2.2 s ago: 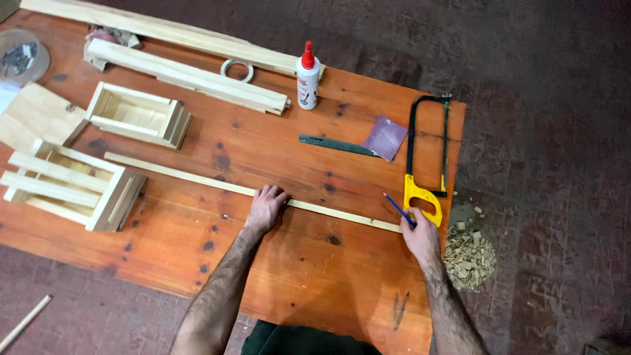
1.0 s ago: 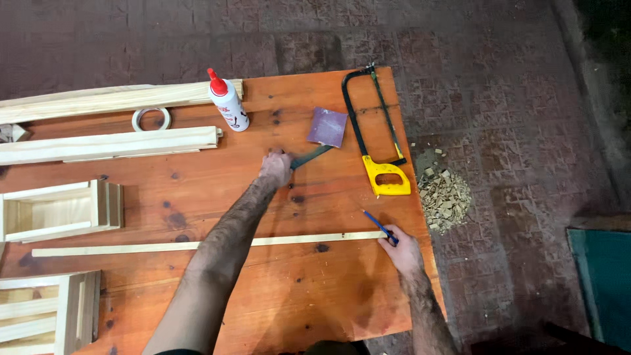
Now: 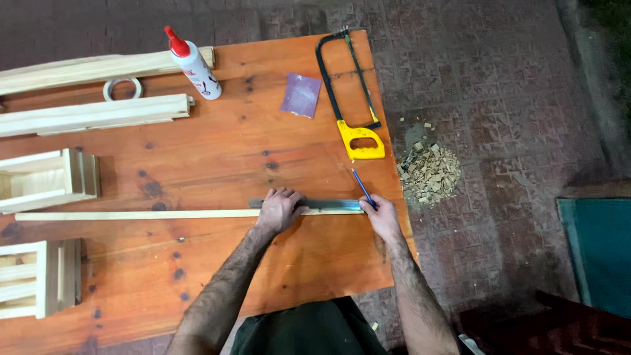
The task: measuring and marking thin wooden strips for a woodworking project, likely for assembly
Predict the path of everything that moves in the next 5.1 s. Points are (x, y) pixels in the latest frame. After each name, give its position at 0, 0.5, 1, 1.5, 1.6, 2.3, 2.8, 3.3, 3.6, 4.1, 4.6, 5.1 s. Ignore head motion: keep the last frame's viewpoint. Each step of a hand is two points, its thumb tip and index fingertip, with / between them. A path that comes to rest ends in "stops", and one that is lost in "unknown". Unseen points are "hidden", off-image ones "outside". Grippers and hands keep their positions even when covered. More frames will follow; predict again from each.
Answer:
blue pencil: (365, 190) (369, 193) (366, 191) (367, 190) (367, 190) (370, 192) (362, 202) (395, 202) (393, 200) (397, 206) (395, 205) (394, 213)
left hand: (306, 210)/(302, 202) (313, 215)/(309, 203) (350, 209)/(347, 200) stops
right hand: (360, 202)/(359, 198) (366, 207)/(365, 204) (365, 205)/(364, 202) (365, 206)/(364, 203) (365, 206)/(365, 203) (368, 205)/(365, 203) (374, 212)/(371, 203) (387, 204)/(391, 195) (392, 200)/(381, 192) (377, 203)/(372, 199) (368, 209)/(369, 205) (366, 212)/(368, 208)

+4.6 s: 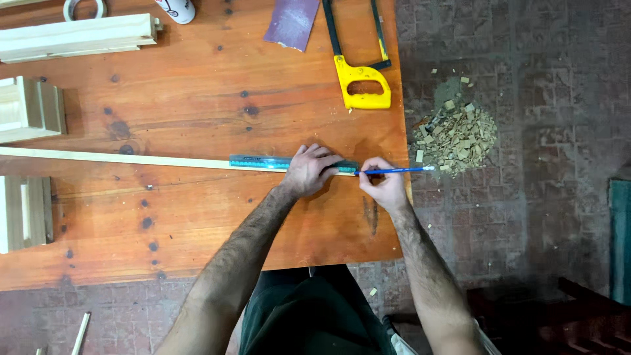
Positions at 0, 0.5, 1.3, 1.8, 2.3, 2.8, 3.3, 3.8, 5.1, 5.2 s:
translucent teal ruler: (293, 165) (293, 165) (293, 165) (293, 165) (293, 164) (318, 173) (330, 186) (342, 187) stops
blue pencil: (393, 171) (390, 180) (390, 180) (391, 180) (402, 176) (376, 185) (376, 186) (397, 186) (383, 201) (380, 200)
left hand: (341, 170)/(342, 159) (340, 171)/(343, 160) (340, 171)/(343, 160) (340, 171)/(343, 160) (340, 170)/(343, 159) (334, 154)/(344, 145) (337, 174)/(337, 162) (348, 185)/(349, 162) stops
right hand: (359, 173)/(361, 168) (356, 176)/(359, 171) (358, 177)/(358, 172) (358, 177)/(357, 172) (377, 157)/(369, 156) (355, 173)/(356, 165) (355, 175)/(354, 165) (376, 162)/(366, 150) (364, 184)/(363, 180) (362, 183)/(361, 180)

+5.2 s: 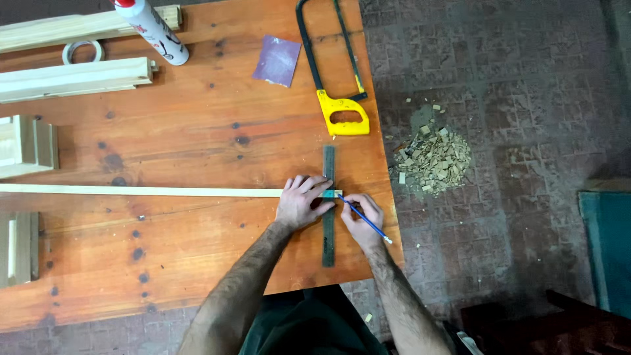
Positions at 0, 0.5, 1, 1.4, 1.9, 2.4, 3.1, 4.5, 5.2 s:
translucent teal ruler: (328, 206) (329, 206) (329, 206) (329, 206) (329, 206) (329, 205) (326, 207) (278, 190) (276, 185)
blue pencil: (364, 218) (361, 219) (362, 220) (364, 221) (366, 218) (370, 217) (364, 215) (355, 199) (353, 205)
left hand: (332, 203)/(333, 183) (334, 203)/(333, 182) (333, 204)/(333, 183) (333, 203)/(333, 182) (333, 203)/(333, 182) (333, 202)/(332, 182) (331, 204)/(330, 184) (298, 190)/(297, 176) (301, 191)/(298, 182)
right hand: (347, 204)/(345, 200) (345, 202)/(343, 199) (346, 203)/(344, 201) (346, 203)/(344, 202) (347, 204)/(345, 202) (350, 204)/(348, 203) (352, 194)/(348, 190) (339, 189)/(343, 186) (339, 190)/(344, 190)

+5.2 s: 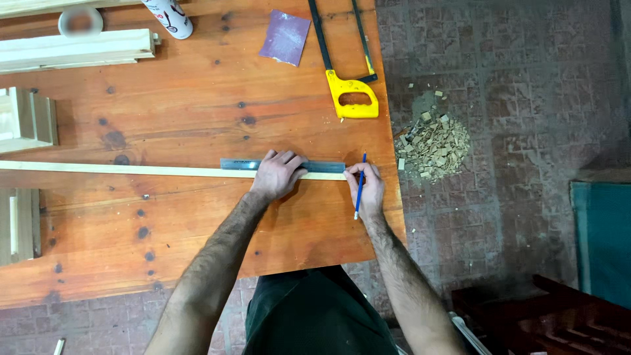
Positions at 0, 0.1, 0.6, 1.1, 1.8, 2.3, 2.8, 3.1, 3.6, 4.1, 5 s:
blue pencil: (360, 186) (360, 186) (359, 186) (359, 185) (358, 186) (358, 186) (358, 186) (357, 187) (357, 186) (357, 186) (372, 180)

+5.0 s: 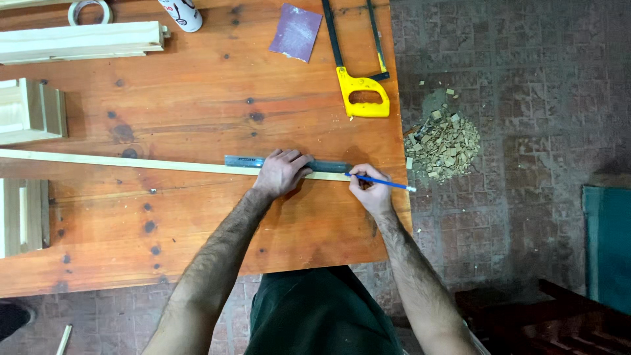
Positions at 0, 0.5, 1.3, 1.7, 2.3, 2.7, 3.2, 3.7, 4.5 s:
blue pencil: (380, 181) (377, 182) (378, 181) (397, 175) (373, 192) (369, 190) (369, 191) (369, 191) (379, 195)
right hand: (350, 178)/(350, 173) (350, 178)/(349, 173) (349, 178)/(349, 173) (373, 161)/(370, 159) (351, 176)/(353, 170) (351, 174)/(353, 169) (351, 174)/(353, 171) (351, 174)/(353, 171) (349, 187)/(348, 183)

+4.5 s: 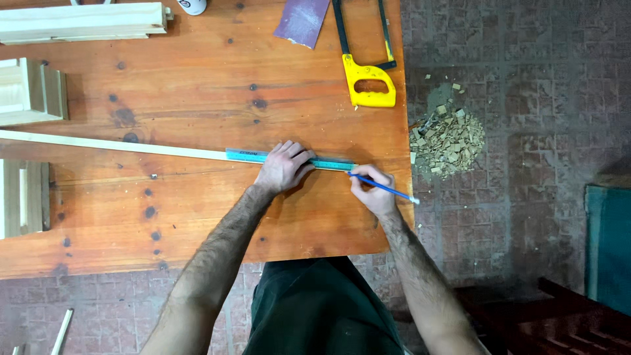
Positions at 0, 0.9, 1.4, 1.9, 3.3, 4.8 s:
translucent teal ruler: (291, 160) (291, 161) (291, 161) (292, 162) (336, 178) (337, 177)
blue pencil: (383, 187) (380, 183) (380, 182) (392, 183) (362, 186) (363, 186)
left hand: (315, 166)/(314, 156) (317, 167)/(313, 157) (317, 166)/(313, 156) (317, 167)/(310, 158) (341, 177)/(340, 156) (342, 178)/(343, 156)
right hand: (352, 178)/(351, 174) (351, 175)/(350, 171) (351, 176)/(349, 172) (378, 155)/(369, 153) (354, 176)/(356, 165) (354, 176)/(356, 164)

